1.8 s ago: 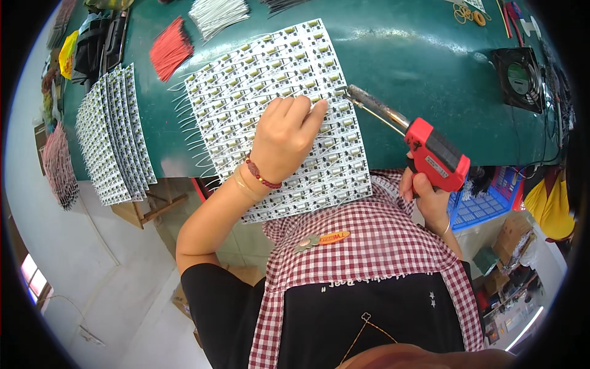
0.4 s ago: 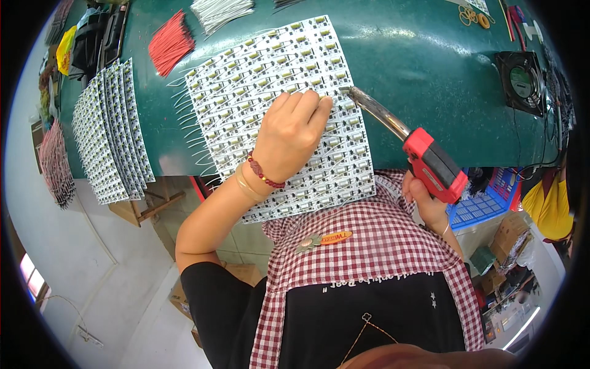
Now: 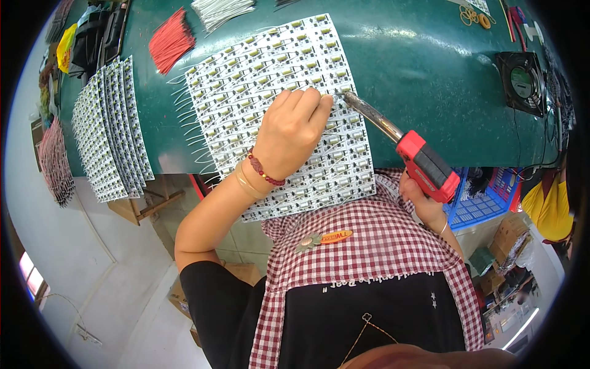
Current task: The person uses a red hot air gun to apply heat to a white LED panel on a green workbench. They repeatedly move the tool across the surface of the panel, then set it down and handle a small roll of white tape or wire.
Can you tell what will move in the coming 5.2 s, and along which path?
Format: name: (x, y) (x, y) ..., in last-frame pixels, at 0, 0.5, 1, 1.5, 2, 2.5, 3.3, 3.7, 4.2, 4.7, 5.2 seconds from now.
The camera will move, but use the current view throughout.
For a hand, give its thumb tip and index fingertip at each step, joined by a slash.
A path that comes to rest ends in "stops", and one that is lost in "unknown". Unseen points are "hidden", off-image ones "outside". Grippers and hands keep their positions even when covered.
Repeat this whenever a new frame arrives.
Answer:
red soldering gun: (418, 156) (425, 158) (414, 156) (424, 155) (430, 156) (559, 194) (479, 142) (434, 155) (424, 158) (423, 159) (437, 156)
left hand: (318, 111)/(330, 100) (319, 109)/(329, 100) (318, 110)/(328, 100) (317, 111)/(329, 99) (315, 111)/(328, 100) (312, 113)/(320, 104) (321, 95)/(340, 87) (328, 98)/(343, 90) stops
right hand: (397, 184)/(400, 169) (403, 185)/(407, 161) (396, 183)/(396, 175) (405, 183)/(406, 158) (413, 183)/(412, 157) (548, 200)/(549, 172) (465, 172)/(460, 145) (418, 185)/(417, 160) (409, 185)/(410, 168) (406, 187)/(407, 173) (417, 185)/(420, 157)

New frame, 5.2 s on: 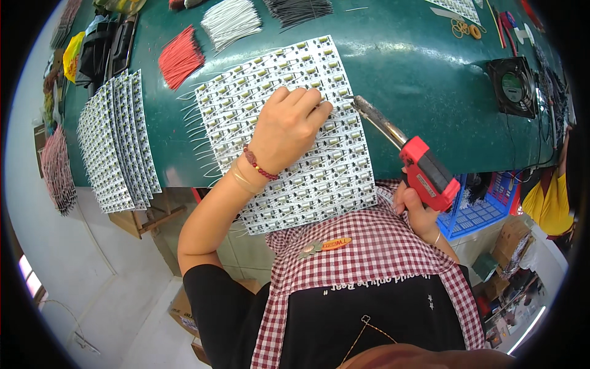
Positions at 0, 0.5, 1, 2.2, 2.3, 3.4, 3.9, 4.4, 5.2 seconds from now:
red soldering gun: (420, 162) (416, 153) (412, 154) (419, 154) (419, 154) (416, 152) (419, 153) (419, 156) (427, 141)
left hand: (313, 114)/(326, 109) (312, 114)/(326, 103) (314, 113)/(326, 104) (313, 113)/(325, 104) (313, 113)/(325, 105) (370, 182)/(377, 176) (369, 180)/(374, 176) (372, 179)/(375, 175) (310, 102)/(320, 97)
right hand: (403, 192)/(404, 165) (402, 183)/(400, 159) (399, 182)/(398, 188) (403, 182)/(404, 157) (403, 182)/(404, 157) (380, 183)/(389, 166) (382, 183)/(388, 175) (384, 182)/(391, 169) (414, 171)/(409, 149)

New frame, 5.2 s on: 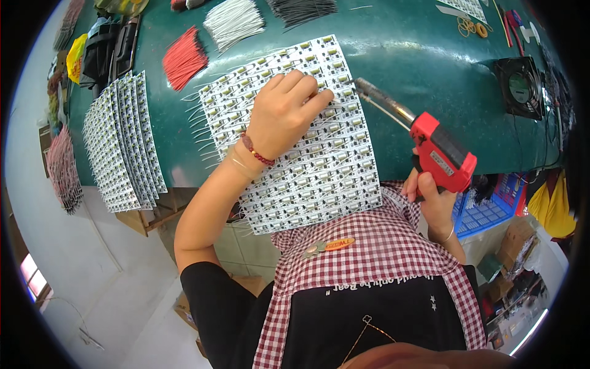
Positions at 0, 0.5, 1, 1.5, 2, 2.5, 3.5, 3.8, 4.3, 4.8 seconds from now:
red soldering gun: (432, 142) (419, 149) (423, 152) (417, 151) (420, 152) (424, 149) (423, 131) (425, 133) (420, 134) (429, 131)
right hand: (419, 173)/(415, 150) (405, 179)/(406, 160) (405, 182)/(406, 168) (404, 180)/(405, 163) (405, 180)/(405, 165) (408, 179)/(409, 156) (412, 163)/(411, 168) (411, 163)/(411, 170) (409, 163)/(407, 150) (416, 161)/(414, 164)

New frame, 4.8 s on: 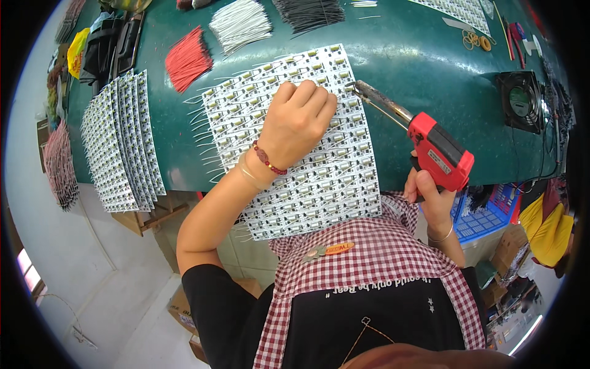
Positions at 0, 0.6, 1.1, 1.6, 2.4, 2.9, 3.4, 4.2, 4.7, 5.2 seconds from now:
red soldering gun: (431, 142) (423, 134) (445, 141) (425, 143) (421, 150) (430, 148) (440, 134) (424, 128) (433, 127) (426, 123)
left hand: (321, 108)/(331, 98) (304, 100)/(319, 89) (315, 94)/(320, 89) (317, 95)/(330, 90) (320, 101)/(330, 90) (320, 101)/(329, 91) (315, 97)/(326, 85) (322, 94)/(333, 87) (320, 96)/(330, 89) (318, 84)/(330, 80)
right hand: (417, 171)/(416, 174) (414, 166)/(410, 171) (433, 169)/(422, 147) (412, 172)/(410, 173) (409, 178)/(405, 171) (417, 177)/(415, 155) (429, 163)/(423, 144) (414, 160)/(415, 150) (419, 158)/(422, 155) (413, 155)/(417, 148)

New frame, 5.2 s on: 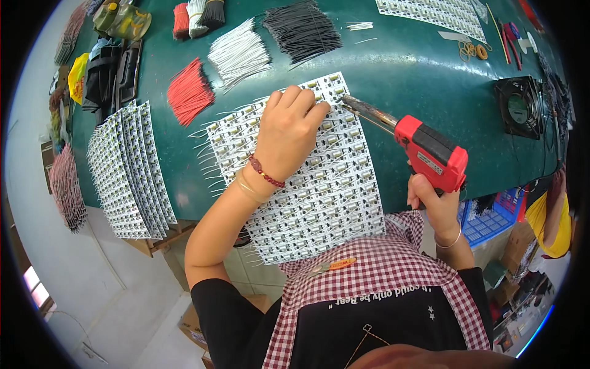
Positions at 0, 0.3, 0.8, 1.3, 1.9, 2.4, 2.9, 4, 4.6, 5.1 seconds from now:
red soldering gun: (420, 145) (417, 146) (420, 146) (429, 131) (417, 130) (416, 130) (419, 130) (415, 123) (419, 125) (425, 122)
left hand: (313, 114)/(325, 109) (312, 112)/(324, 108) (312, 114)/(325, 108) (309, 112)/(315, 103) (314, 115)/(317, 111) (315, 114)/(319, 110) (314, 114)/(324, 106) (306, 101)/(315, 98) (307, 101)/(320, 95) (308, 101)/(319, 94)
right hand: (409, 177)/(413, 170) (411, 178)/(409, 169) (413, 179)/(409, 162) (420, 162)/(421, 166) (408, 162)/(410, 154) (407, 163)/(410, 156) (410, 162)/(413, 156) (408, 155)/(410, 156) (408, 157)/(411, 156) (415, 156)/(416, 160)

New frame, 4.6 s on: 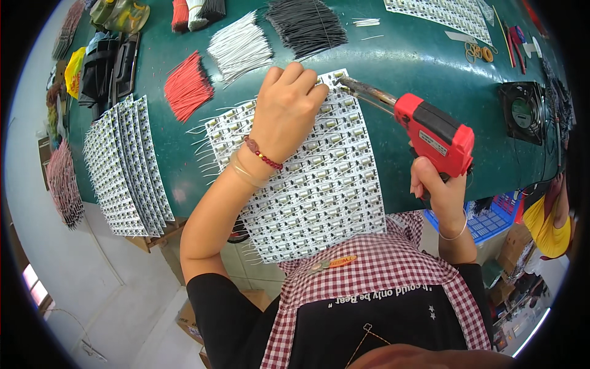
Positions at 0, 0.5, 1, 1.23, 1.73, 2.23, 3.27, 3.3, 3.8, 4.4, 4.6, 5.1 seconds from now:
red soldering gun: (424, 125) (431, 123) (442, 97) (433, 97) (422, 106) (423, 108) (424, 109) (424, 109) (431, 105) (427, 99) (425, 101) (425, 104)
left hand: (310, 97)/(323, 91) (311, 97)/(323, 91) (309, 93)/(316, 86) (311, 89)/(316, 83) (313, 91)/(322, 86) (314, 92)/(323, 86) (314, 93)/(323, 87) (314, 93)/(324, 87) (315, 94)/(323, 88) (312, 82)/(321, 78) stops
right hand: (413, 158)/(415, 157) (420, 157)/(420, 161) (439, 129)/(426, 114) (432, 126)/(420, 113) (417, 137)/(418, 127) (417, 141)/(418, 130) (419, 142)/(419, 127) (418, 142)/(419, 127) (426, 137)/(426, 135) (422, 132)/(421, 127) (419, 133)/(420, 127) (418, 138)/(419, 134)

